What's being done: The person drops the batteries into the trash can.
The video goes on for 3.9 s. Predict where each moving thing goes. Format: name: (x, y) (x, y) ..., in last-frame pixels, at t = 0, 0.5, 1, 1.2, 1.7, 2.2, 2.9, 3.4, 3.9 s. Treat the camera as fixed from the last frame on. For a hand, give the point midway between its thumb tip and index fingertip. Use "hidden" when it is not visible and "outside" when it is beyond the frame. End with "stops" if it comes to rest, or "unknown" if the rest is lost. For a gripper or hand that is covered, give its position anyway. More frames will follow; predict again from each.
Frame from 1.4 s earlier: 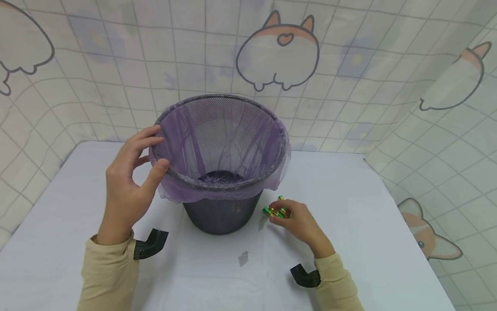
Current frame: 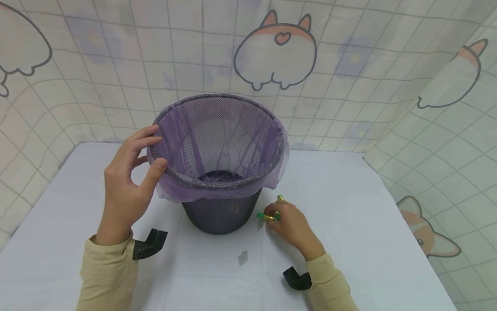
green and gold battery: (266, 217) (278, 206) (295, 198) (299, 193) (307, 176) (306, 166) (299, 154) (292, 147) (286, 143)
right hand: (266, 216) (277, 206) (294, 197) (298, 193) (306, 178) (305, 169) (299, 156) (293, 148) (286, 146)

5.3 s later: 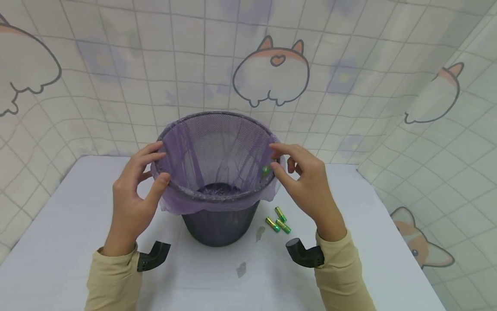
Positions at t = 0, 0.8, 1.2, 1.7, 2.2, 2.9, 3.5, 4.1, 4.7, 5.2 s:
right hand: (271, 157) (283, 158) (286, 161) (291, 165) (293, 167) (295, 178) (294, 185) (293, 191) (291, 196) (288, 201)

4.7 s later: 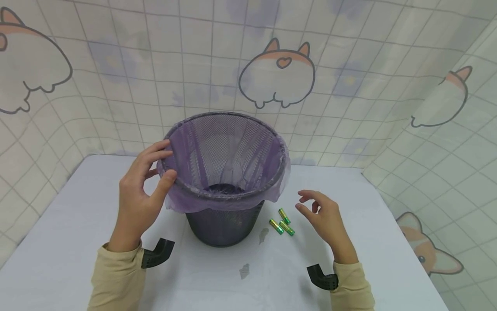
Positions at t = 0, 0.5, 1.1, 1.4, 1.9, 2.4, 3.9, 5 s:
green and gold battery: (284, 216) (284, 216) (284, 216) (284, 216) (284, 216) (289, 213) (296, 207) (301, 201)
right hand: (296, 198) (292, 203) (288, 207) (287, 209) (286, 210) (290, 210) (294, 207) (298, 200)

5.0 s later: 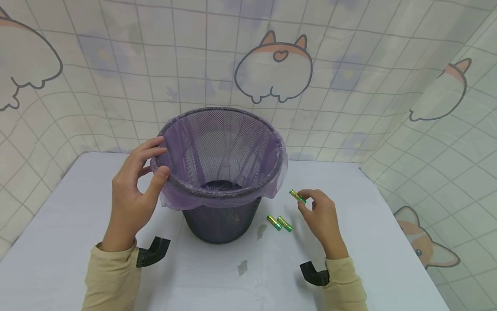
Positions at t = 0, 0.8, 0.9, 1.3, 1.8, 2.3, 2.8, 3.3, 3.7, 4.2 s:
green and gold battery: (298, 197) (301, 192) (302, 192) (303, 190) (306, 187) (307, 183) (306, 176) (302, 168) (296, 163) (284, 161)
right hand: (296, 197) (300, 193) (300, 193) (303, 192) (306, 189) (307, 184) (307, 178) (304, 171) (298, 165) (288, 161)

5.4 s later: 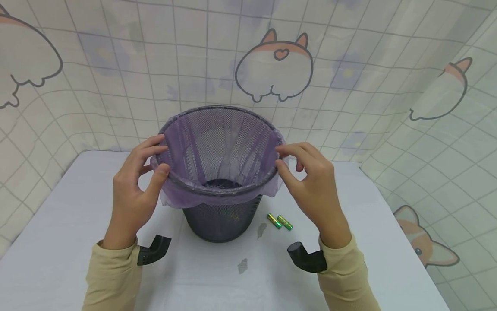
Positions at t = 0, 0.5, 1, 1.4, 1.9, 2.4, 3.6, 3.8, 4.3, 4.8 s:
right hand: (277, 157) (291, 164) (296, 171) (298, 175) (298, 182) (298, 187) (293, 200) (291, 202) (290, 204) (288, 206)

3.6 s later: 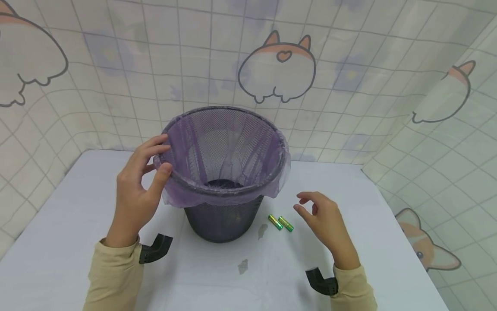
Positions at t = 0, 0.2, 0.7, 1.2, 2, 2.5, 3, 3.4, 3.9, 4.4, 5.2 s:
green and gold battery: (286, 224) (286, 224) (286, 224) (286, 224) (286, 224) (286, 224) (286, 223) (285, 223) (287, 220) (288, 217) (292, 212)
right hand: (294, 201) (293, 203) (291, 205) (289, 207) (286, 212) (284, 215) (283, 218) (282, 220) (283, 218) (284, 215) (287, 209)

